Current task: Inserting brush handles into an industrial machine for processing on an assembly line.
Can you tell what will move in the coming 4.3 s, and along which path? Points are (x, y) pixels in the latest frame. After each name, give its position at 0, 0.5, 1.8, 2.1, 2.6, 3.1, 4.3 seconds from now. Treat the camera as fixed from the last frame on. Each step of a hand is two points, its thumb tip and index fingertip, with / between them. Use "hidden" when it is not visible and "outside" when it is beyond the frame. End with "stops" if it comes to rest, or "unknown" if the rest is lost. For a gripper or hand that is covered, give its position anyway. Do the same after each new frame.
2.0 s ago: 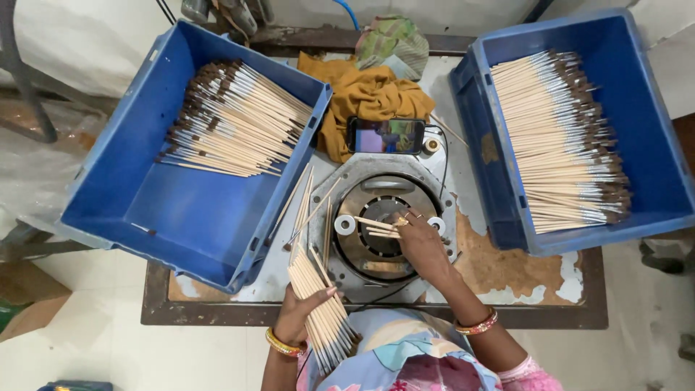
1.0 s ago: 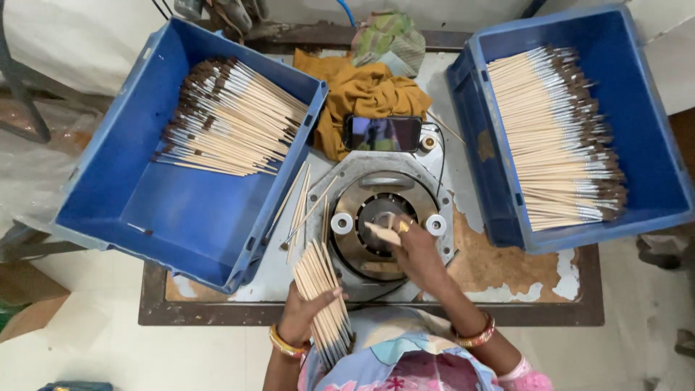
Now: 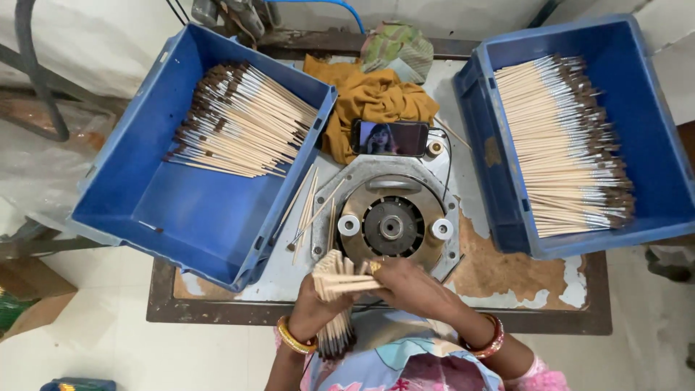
small bunch of wooden paintbrushes: (361, 283) (390, 233) (383, 270) (391, 231) (367, 273) (393, 234) (368, 265)
left hand: (349, 295)/(345, 272) (324, 286)/(325, 276) (350, 290)/(347, 272) (326, 274)/(329, 268) (354, 296)/(350, 276) (331, 290)/(328, 281) (346, 297)/(343, 273)
right hand: (381, 280)/(378, 263) (404, 237)/(399, 221) (393, 283)/(396, 272) (408, 237)/(404, 224) (379, 287)/(374, 269) (401, 239)/(402, 219) (380, 270)/(383, 253)

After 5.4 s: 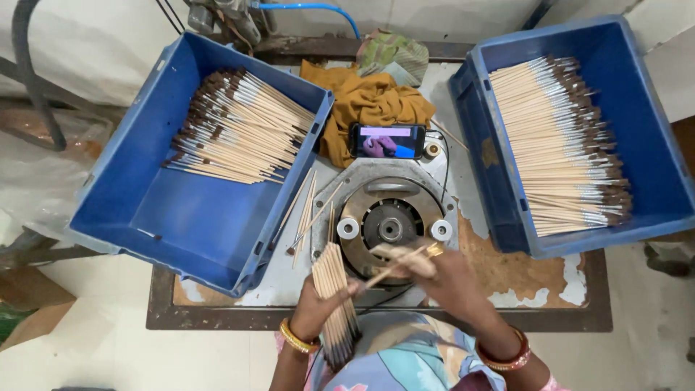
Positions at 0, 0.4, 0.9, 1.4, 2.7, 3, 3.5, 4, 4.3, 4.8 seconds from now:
small bunch of wooden paintbrushes: (407, 260) (391, 234) (426, 241) (392, 229) (402, 233) (395, 238) (423, 233) (392, 231) (400, 258) (392, 233)
left hand: (354, 293)/(353, 282) (337, 290)/(334, 282) (349, 283)/(346, 271) (338, 291)/(337, 278) (340, 285)/(341, 279) (335, 290)/(335, 281) (349, 287)/(347, 277) (342, 290)/(339, 279) (353, 289)/(352, 276) (338, 291)/(339, 279)
right hand: (398, 275)/(393, 260) (400, 238)/(398, 217) (399, 261)/(399, 249) (399, 242)/(391, 225) (415, 236)/(406, 222) (399, 239)/(394, 218) (408, 253)/(407, 237) (394, 245)/(389, 221) (395, 272)/(392, 259) (398, 244)/(393, 223)

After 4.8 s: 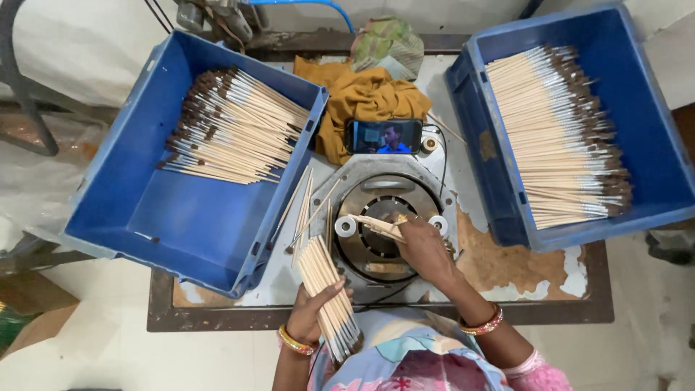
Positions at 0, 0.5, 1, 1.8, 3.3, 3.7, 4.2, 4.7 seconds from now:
large bundle of wooden paintbrushes: (327, 298) (333, 302) (342, 290) (351, 299) (317, 310) (211, 242) (209, 148) (203, 199)
small bunch of wooden paintbrushes: (391, 229) (399, 234) (412, 237) (403, 252) (568, 180) hidden hidden hidden
left hand: (337, 289)/(338, 276) (341, 282)/(342, 273) (354, 286)/(353, 273) (370, 300)/(359, 278) (332, 295)/(323, 275) (237, 231)/(221, 211) (224, 142)/(236, 126) (234, 185)/(234, 169)
right hand: (396, 240)/(391, 219) (414, 239)/(405, 222) (394, 242)/(400, 235) (383, 257)/(379, 253) (531, 191)/(524, 153) (538, 180)/(532, 141) (553, 188)/(557, 191) (572, 208)/(570, 211)

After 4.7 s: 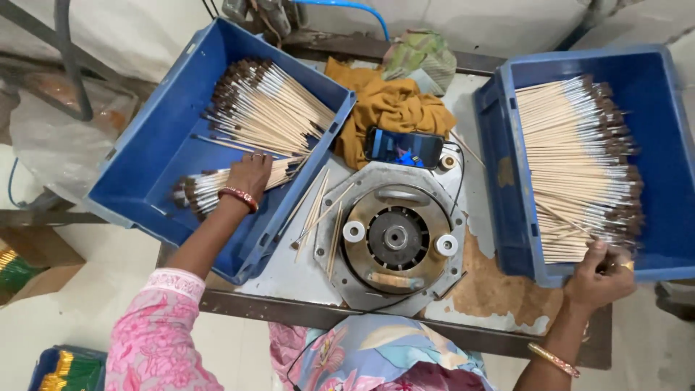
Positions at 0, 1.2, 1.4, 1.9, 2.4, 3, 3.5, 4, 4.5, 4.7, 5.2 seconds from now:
large bundle of wooden paintbrushes: (230, 182) (216, 206) (228, 198) (298, 269) (342, 319) (317, 291) (321, 311) (331, 303) (322, 314) (331, 308) (324, 306)
small bunch of wooden paintbrushes: hidden hidden hidden hidden hidden (417, 232) (407, 236) (384, 268) (395, 239) (366, 267) (399, 233)
left hand: (261, 174)/(264, 158) (235, 202)/(223, 187) (241, 195)/(228, 185) (305, 260)/(299, 233) (348, 297)/(351, 277) (331, 275)/(324, 259) (324, 290)/(321, 270) (349, 293)/(346, 264) (327, 293)/(324, 276) (348, 294)/(342, 266) (330, 288)/(328, 273)
right hand: (597, 243)/(593, 246) (591, 236)/(591, 247) (591, 236)/(593, 246) (431, 237)/(429, 220) (323, 282)/(327, 267) (423, 235)/(420, 235) (400, 240)/(402, 234) (395, 278)/(395, 272) (402, 245)/(398, 234) (383, 272)/(379, 255) (412, 243)/(408, 230)

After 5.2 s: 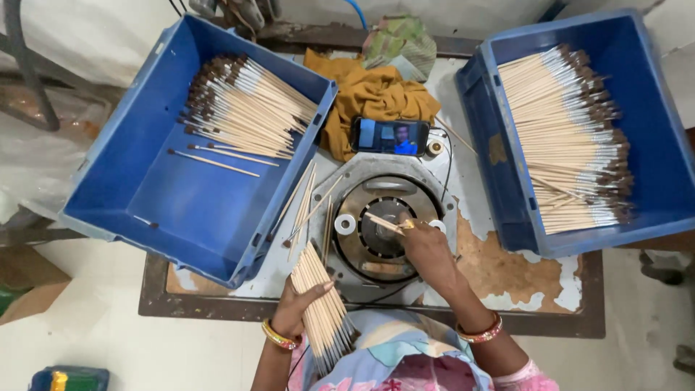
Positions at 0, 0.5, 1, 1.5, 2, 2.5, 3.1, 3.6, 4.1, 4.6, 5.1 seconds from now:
small bunch of wooden paintbrushes: (391, 226) (377, 265) (386, 231) (391, 222) (355, 272) (382, 226) (396, 221) (383, 233) (387, 236) (386, 230) (352, 278)
left hand: (326, 287)/(322, 272) (349, 290)/(343, 263) (331, 287)/(325, 268) (334, 277)/(330, 265) (348, 290)/(339, 261) (326, 286)/(323, 271) (336, 281)/(329, 263) (330, 286)/(325, 272) (333, 291)/(322, 266) (327, 285)/(325, 269) (342, 295)/(335, 265)
right hand: (405, 235)/(400, 222) (394, 273)/(392, 260) (396, 240)/(390, 229) (413, 236)/(407, 219) (371, 280)/(369, 263) (398, 237)/(395, 217) (415, 239)/(410, 221) (397, 236)/(393, 225) (392, 245)/(386, 231) (403, 237)/(400, 226) (370, 283)/(367, 264)

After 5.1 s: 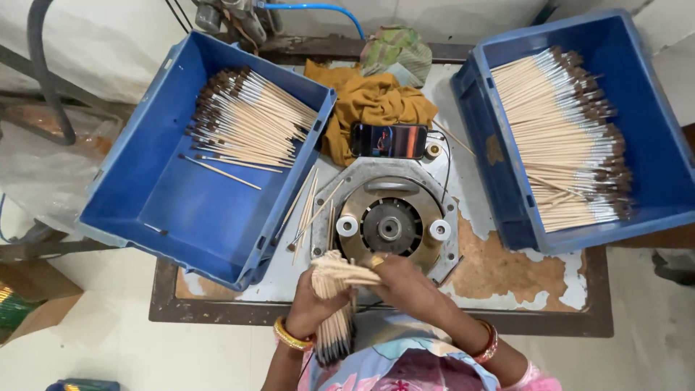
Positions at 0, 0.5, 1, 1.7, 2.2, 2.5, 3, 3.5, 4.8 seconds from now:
small bunch of wooden paintbrushes: (356, 275) (388, 230) (383, 260) (350, 280) (388, 229) (362, 263) (386, 227) (373, 264) (387, 236)
left hand: (348, 293)/(340, 263) (324, 287)/(324, 279) (345, 292)/(343, 268) (349, 293)/(345, 268) (331, 291)/(328, 279) (349, 291)/(344, 272) (333, 291)/(329, 278) (349, 288)/(345, 266) (329, 289)/(327, 277)
right hand: (374, 280)/(371, 261) (405, 239)/(396, 220) (389, 267)/(394, 257) (370, 282)/(368, 266) (403, 236)/(400, 225) (380, 272)/(379, 256) (404, 236)/(398, 216) (390, 269)/(390, 259) (403, 239)/(395, 221)

